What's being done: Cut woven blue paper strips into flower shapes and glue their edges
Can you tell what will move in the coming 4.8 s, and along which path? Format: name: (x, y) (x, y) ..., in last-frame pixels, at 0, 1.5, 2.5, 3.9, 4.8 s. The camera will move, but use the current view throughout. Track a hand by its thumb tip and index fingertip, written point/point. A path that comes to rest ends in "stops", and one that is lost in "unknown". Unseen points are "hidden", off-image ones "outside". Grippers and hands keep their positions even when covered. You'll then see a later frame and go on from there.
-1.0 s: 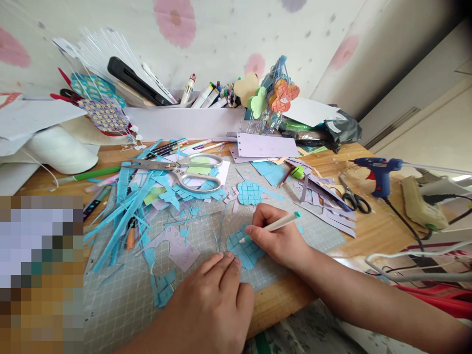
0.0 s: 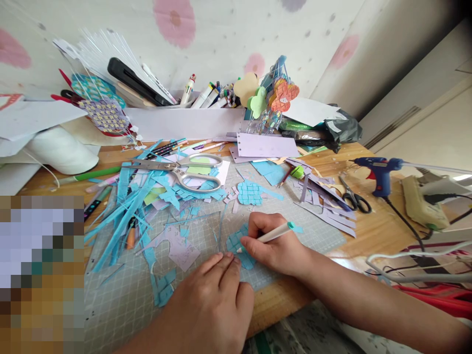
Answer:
right hand: (244, 239)/(258, 245) (247, 240)/(262, 244) (246, 247)/(260, 250) (246, 249)/(260, 251) (251, 241)/(264, 245)

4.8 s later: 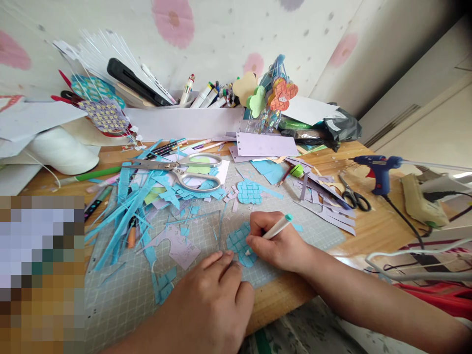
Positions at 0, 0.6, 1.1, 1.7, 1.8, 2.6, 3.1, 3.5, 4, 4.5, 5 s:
white marker with teal end: (270, 234) (271, 232) (285, 220) (274, 229) (273, 231) (272, 233) (280, 230) (272, 240) (279, 229) (276, 230) (293, 215)
right hand: (250, 239)/(263, 243) (252, 237)/(265, 242) (256, 219)/(271, 227) (251, 232)/(267, 238) (251, 236)/(265, 241) (252, 238)/(265, 243) (254, 233)/(271, 239) (250, 245)/(264, 250) (257, 234)/(273, 239) (257, 233)/(270, 239) (266, 215)/(279, 223)

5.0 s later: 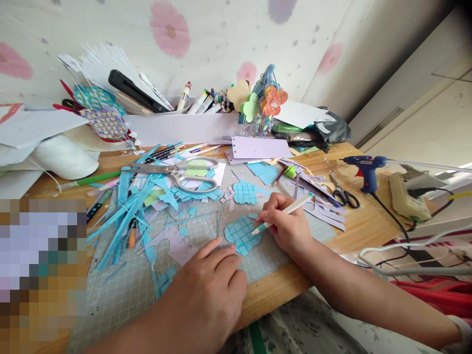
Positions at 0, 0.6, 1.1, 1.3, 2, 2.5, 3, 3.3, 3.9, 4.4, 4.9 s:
white marker with teal end: (284, 212) (294, 207) (271, 227) (267, 229) (289, 213) (284, 220) (280, 228) (275, 227) (275, 228) (275, 228) (273, 224)
white marker cap: hidden (220, 231) (229, 238) (231, 246) (228, 237) (227, 235) (230, 241) (232, 244) (233, 245) (233, 246) (231, 238)
left hand: (240, 282)/(241, 289) (225, 233)/(222, 233) (233, 240)/(234, 239) (235, 246)/(235, 245) (232, 239)/(235, 238) (232, 237)/(232, 237) (237, 243)/(235, 246) (238, 245)/(233, 254) (239, 246)/(233, 256) (238, 247)/(234, 255) (236, 239)/(236, 240)
right hand: (260, 214)/(272, 221) (272, 197)/(280, 207) (251, 236)/(264, 236) (247, 237)/(258, 238) (264, 211)/(276, 216) (264, 229)/(270, 225) (254, 247)/(261, 234) (255, 248)/(262, 235) (254, 250)/(262, 235) (254, 250)/(262, 235) (258, 240)/(262, 228)

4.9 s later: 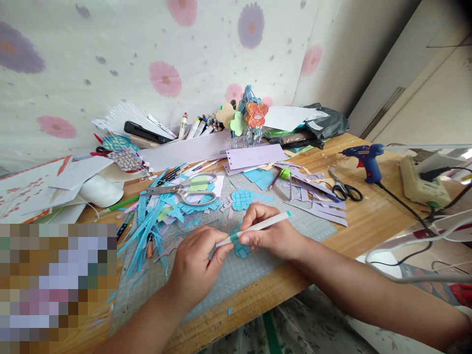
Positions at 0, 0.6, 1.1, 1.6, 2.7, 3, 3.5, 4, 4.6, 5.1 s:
white marker with teal end: (260, 226) (260, 212) (263, 226) stops
woven blue paper flower with teal grid lines: (241, 246) (241, 246) (241, 246) (239, 256) (230, 246) (220, 242) (190, 217) (197, 217) (205, 214) (206, 217)
plain woven blue paper flower: (241, 200) (241, 200) (241, 200) (241, 200) (241, 200) (241, 200) (241, 200) (238, 200) (237, 181) (242, 184)
left hand: (228, 242)/(228, 243) (228, 240)/(227, 238) (237, 254)/(234, 233) (233, 243)/(234, 238) (216, 230)/(213, 244) (212, 233)/(211, 243) (183, 219)/(185, 231) (185, 219)/(187, 233) (192, 217)/(191, 231) (191, 218)/(190, 232)
right hand: (239, 240)/(248, 231) (267, 209)/(250, 202) (251, 235)/(237, 219) (251, 228)/(238, 217) (248, 232)/(245, 211) (241, 224)/(239, 208) (254, 194)/(247, 188) (242, 209)/(230, 191) (240, 169)/(246, 174) (235, 180)/(234, 173)

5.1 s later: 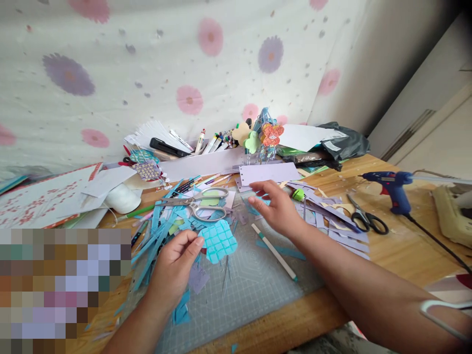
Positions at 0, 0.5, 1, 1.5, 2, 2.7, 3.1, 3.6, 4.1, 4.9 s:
woven blue paper flower with teal grid lines: (218, 241) (222, 229) (192, 222) (189, 223) (201, 223) (183, 218) (183, 216) (204, 230) (213, 242) (192, 228)
black-handled scissors: (364, 217) (364, 217) (354, 209) (330, 194) (232, 213) (223, 215) (223, 209) (217, 223) (213, 224) (220, 218)
left hand: (203, 237)/(200, 251) (228, 239)/(226, 238) (197, 231)/(189, 236) (191, 231)/(184, 238) (203, 229)/(196, 236) (189, 221)/(185, 224) (189, 221)/(176, 227) (204, 234)/(206, 229) (212, 242)/(217, 236) (192, 230)/(194, 229)
right hand: (248, 201)/(247, 193) (253, 214)/(249, 204) (360, 214)/(356, 207) (344, 196)/(338, 183) (242, 214)/(239, 211) (226, 229)/(216, 234) (235, 226)/(219, 231) (224, 215)/(215, 208) (217, 254)/(209, 224) (219, 233)/(218, 213)

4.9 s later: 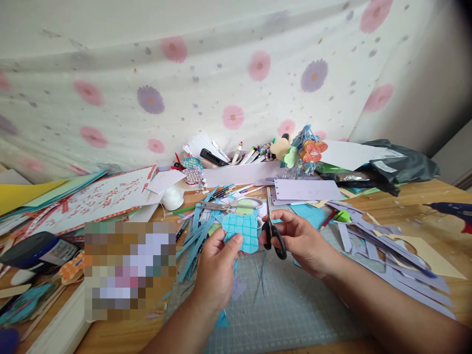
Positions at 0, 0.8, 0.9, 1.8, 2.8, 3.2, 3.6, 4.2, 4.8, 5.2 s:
woven blue paper flower with teal grid lines: (240, 231) (230, 229) (230, 229) (234, 234) (233, 231) (232, 231) (231, 231) (229, 231) stops
black-handled scissors: (270, 226) (261, 249) (260, 249) (258, 258) (260, 252) (262, 253) (264, 252) (261, 255) (261, 257) (258, 259)
left hand: (242, 233)/(242, 233) (231, 231)/(232, 229) (231, 232)/(232, 229) (234, 236)/(237, 237) (234, 233)/(236, 231) (233, 235)/(234, 234) (234, 233)/(235, 229) (242, 234)/(239, 230) (246, 239)/(241, 239) (246, 238)/(243, 237)
right hand: (268, 240)/(264, 221) (271, 265)/(257, 265) (269, 267)/(257, 266) (255, 280)/(257, 277) (265, 271)/(253, 265) (266, 272)/(253, 266) (263, 275)/(254, 266) (256, 282)/(253, 266) (264, 284)/(254, 269) (256, 288)/(249, 269)

